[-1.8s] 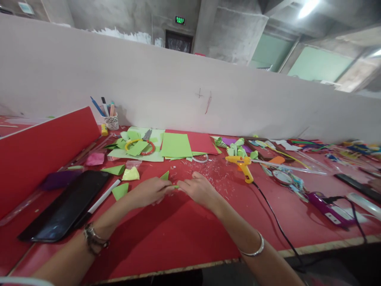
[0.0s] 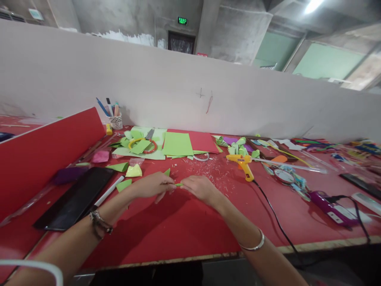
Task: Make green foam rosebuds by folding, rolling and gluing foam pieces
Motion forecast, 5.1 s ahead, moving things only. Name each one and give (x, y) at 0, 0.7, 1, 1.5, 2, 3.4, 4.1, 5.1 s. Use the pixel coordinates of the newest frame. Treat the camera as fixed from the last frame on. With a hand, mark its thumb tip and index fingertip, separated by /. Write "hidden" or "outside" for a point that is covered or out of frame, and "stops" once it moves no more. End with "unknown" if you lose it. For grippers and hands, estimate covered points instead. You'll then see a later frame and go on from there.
crinkled green foam petal: (178, 185) (178, 182) (178, 181) (179, 173) hidden (150, 165) stops
folded green foam triangle: (167, 172) (167, 172) (167, 172) (167, 172) (167, 172) (176, 183) (178, 176) (180, 185)
thin wooden stick: hidden hidden hidden (187, 173) (192, 156) (181, 183) (182, 180) hidden
left hand: (177, 186)/(169, 196) (178, 185)/(164, 193) (178, 184)/(168, 192) (177, 176)/(170, 181) (156, 159)/(156, 151) (176, 181)/(177, 182) (175, 177)/(177, 169) (176, 188)/(172, 191)
right hand: (180, 187)/(184, 187) (179, 185)/(184, 185) (180, 185)/(185, 184) (184, 181)/(182, 170) (198, 166)/(196, 162) (184, 183)/(184, 184) (183, 181)/(181, 180) (182, 189)/(182, 190)

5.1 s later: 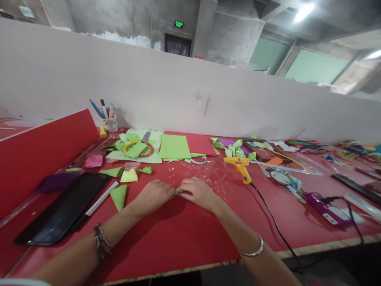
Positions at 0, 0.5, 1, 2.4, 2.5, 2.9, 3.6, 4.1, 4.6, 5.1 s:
folded green foam triangle: (178, 191) (179, 188) (177, 186) (174, 190) (173, 191) (175, 189) (175, 190) (171, 190) (167, 192) (173, 180)
left hand: (174, 193)/(170, 196) (174, 194)/(173, 196) (172, 193)/(170, 195) (171, 190)/(170, 189) (171, 190)/(169, 191) (171, 193)/(169, 193) (173, 192)/(169, 192) (172, 187)/(166, 194) (173, 185)/(167, 205) (176, 186)/(169, 192)
right hand: (180, 194)/(179, 195) (181, 195)/(180, 196) (179, 194)/(177, 194) (178, 195)/(179, 195) (178, 194)/(179, 195) (179, 192)/(179, 195) (178, 194)/(177, 192) (177, 191)/(175, 189) (178, 192)/(170, 187) (177, 187)/(176, 188)

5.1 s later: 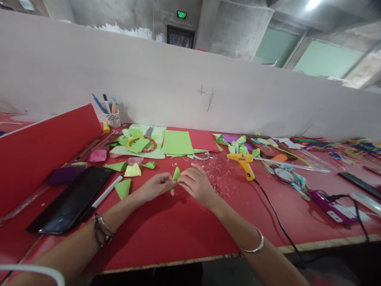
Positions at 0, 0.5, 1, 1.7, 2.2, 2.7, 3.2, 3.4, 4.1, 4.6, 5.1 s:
folded green foam triangle: (176, 175) (178, 175) (171, 185) (173, 183) (175, 181) (177, 183) (177, 180) (178, 180) (178, 183) stops
thin wooden stick: (180, 182) (180, 182) (172, 194) (174, 191) (175, 190) (179, 187) stops
left hand: (178, 182)/(172, 188) (179, 181)/(172, 188) (178, 191)/(168, 196) (176, 192)/(172, 197) (177, 188)/(172, 199) (175, 192)/(168, 193) (177, 188)/(173, 196) (176, 187)/(174, 196) (175, 186)/(173, 196) (176, 188)/(174, 194) (171, 188)/(166, 189)
right hand: (180, 182)/(178, 184) (180, 182)/(180, 184) (176, 189)/(177, 191) (179, 187)/(176, 190) (180, 187)/(177, 189) (178, 186)/(179, 187) (181, 183)/(184, 185) (181, 183)/(184, 185) (181, 183)/(178, 185) stops

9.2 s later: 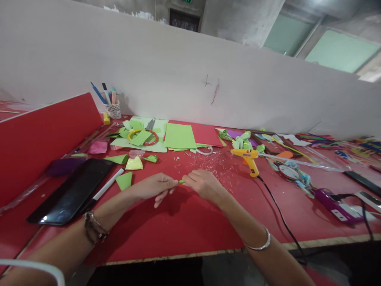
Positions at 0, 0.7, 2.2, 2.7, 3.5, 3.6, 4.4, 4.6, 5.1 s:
folded green foam triangle: (181, 182) (181, 182) (181, 180) (180, 181) (180, 176) (179, 175) (176, 168) (175, 169) (153, 155)
thin wooden stick: hidden hidden hidden hidden hidden (182, 170) (179, 168) (180, 168) (192, 161)
left hand: (180, 182)/(170, 195) (178, 180)/(171, 192) (181, 181)/(168, 192) (180, 179)/(169, 192) (175, 175)/(176, 175) (173, 173)/(174, 173) (177, 172)/(177, 164) (175, 167)/(175, 168) (156, 158)/(157, 152)
right hand: (183, 183)/(188, 184) (187, 180)/(185, 177) (184, 183)/(187, 182) (185, 181)/(188, 182) (185, 181)/(179, 172) (186, 180)/(180, 172) (187, 173)/(182, 176) (187, 173)/(182, 176) (201, 164)/(196, 165)

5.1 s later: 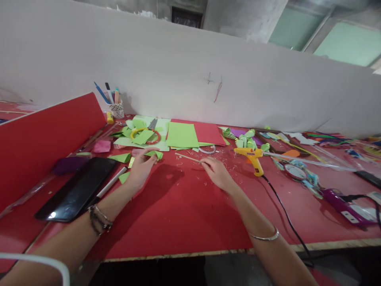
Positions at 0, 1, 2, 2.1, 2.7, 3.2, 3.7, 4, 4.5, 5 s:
folded green foam triangle: (155, 154) (178, 174) (179, 173) (179, 173) (181, 174) (178, 172) (179, 173) (179, 178) stops
left hand: (158, 157)/(159, 151) (183, 176)/(182, 170) (182, 176)/(179, 171) (182, 176)/(179, 171) (181, 174)/(180, 171) (179, 173)/(177, 168) (180, 174)/(177, 167) (178, 174)/(177, 168) (178, 174)/(176, 175) (177, 177)/(176, 179)
right hand: (203, 163)/(198, 164) (182, 181)/(181, 176) (181, 181)/(183, 175) (182, 181)/(183, 175) (183, 180)/(182, 174) (187, 177)/(182, 177) (183, 181)/(187, 185) (183, 183)/(188, 188) (186, 178)/(190, 188) (192, 173)/(189, 172)

